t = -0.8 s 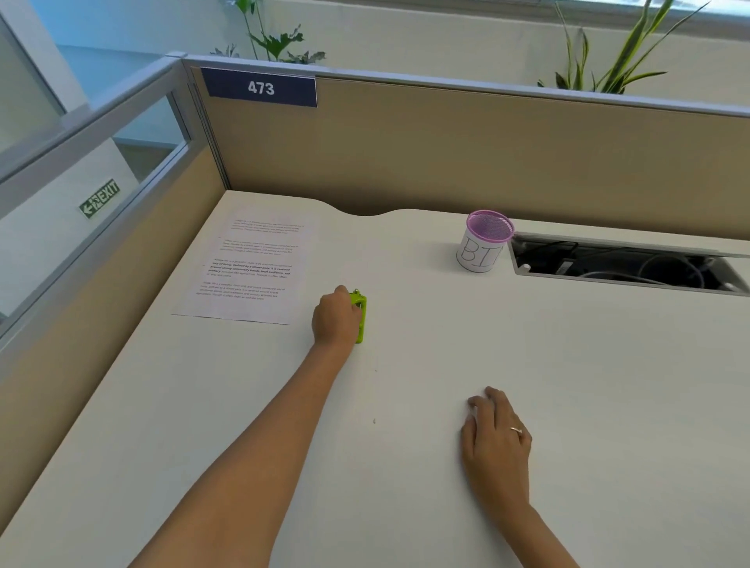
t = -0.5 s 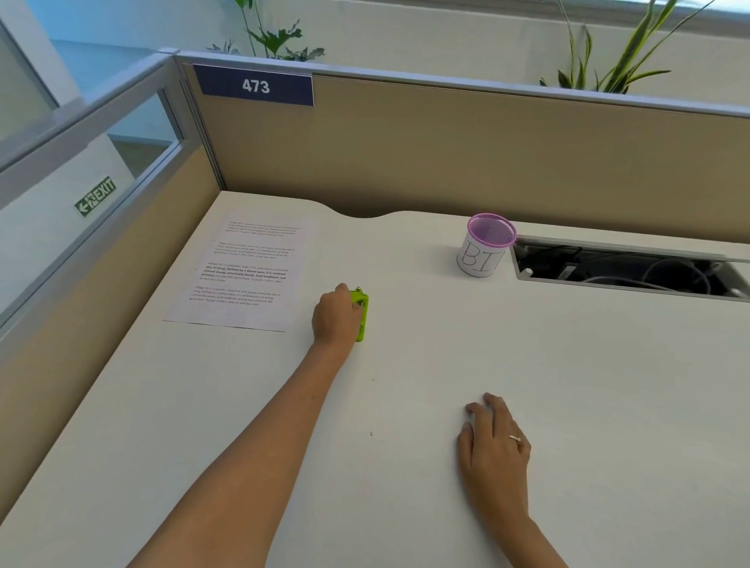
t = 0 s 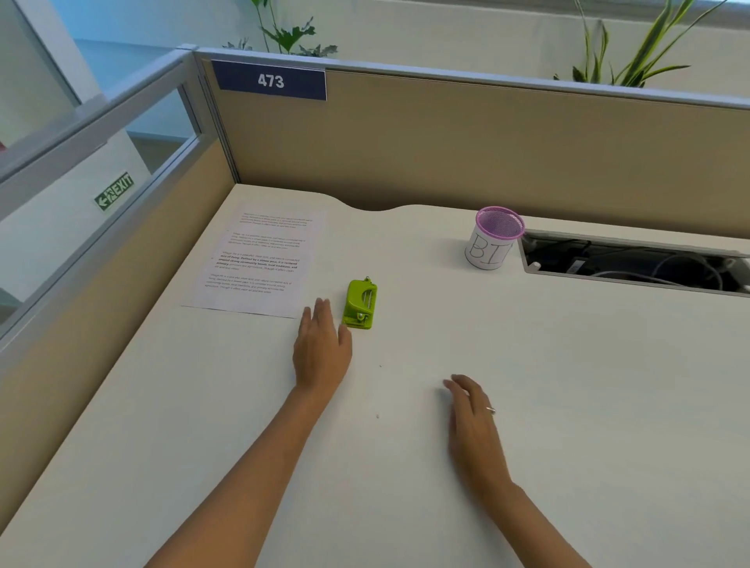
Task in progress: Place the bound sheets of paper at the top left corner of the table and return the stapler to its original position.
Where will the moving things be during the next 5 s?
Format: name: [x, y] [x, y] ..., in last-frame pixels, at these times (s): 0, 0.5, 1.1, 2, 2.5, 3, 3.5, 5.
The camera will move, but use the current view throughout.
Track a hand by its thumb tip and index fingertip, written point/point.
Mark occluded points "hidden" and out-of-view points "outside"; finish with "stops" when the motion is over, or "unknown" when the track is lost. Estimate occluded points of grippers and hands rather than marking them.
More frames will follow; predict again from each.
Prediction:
left hand: [340, 328]/[324, 305] [330, 398]/[334, 370] [329, 398]/[334, 371] [349, 404]/[353, 375] [412, 367]/[414, 340] [414, 354]/[418, 329] stops
right hand: [450, 394]/[444, 375] [375, 385]/[369, 383] [363, 440]/[358, 431] [458, 371]/[457, 361] [518, 275]/[520, 271] [522, 204]/[510, 208] [477, 282]/[475, 285] [517, 208]/[508, 211]

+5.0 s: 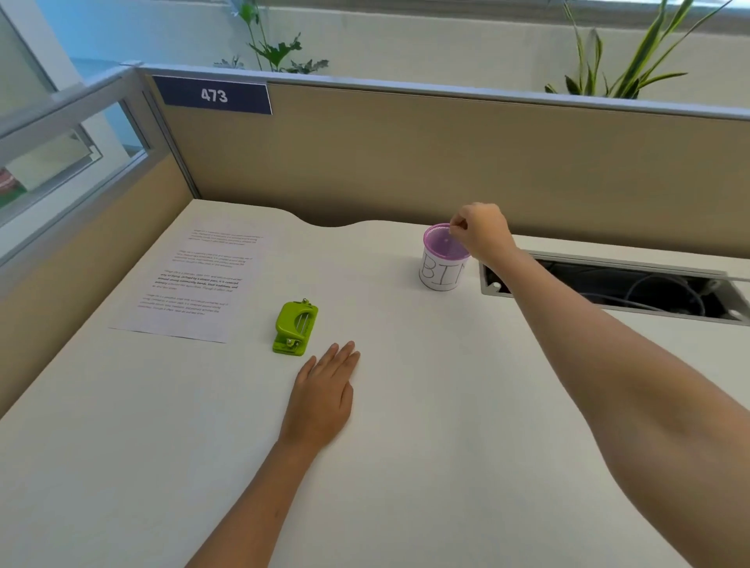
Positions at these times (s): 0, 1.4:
left hand: [342, 382]/[355, 353] [336, 487]/[328, 438]
right hand: [462, 226]/[455, 229] [497, 516]/[525, 469]

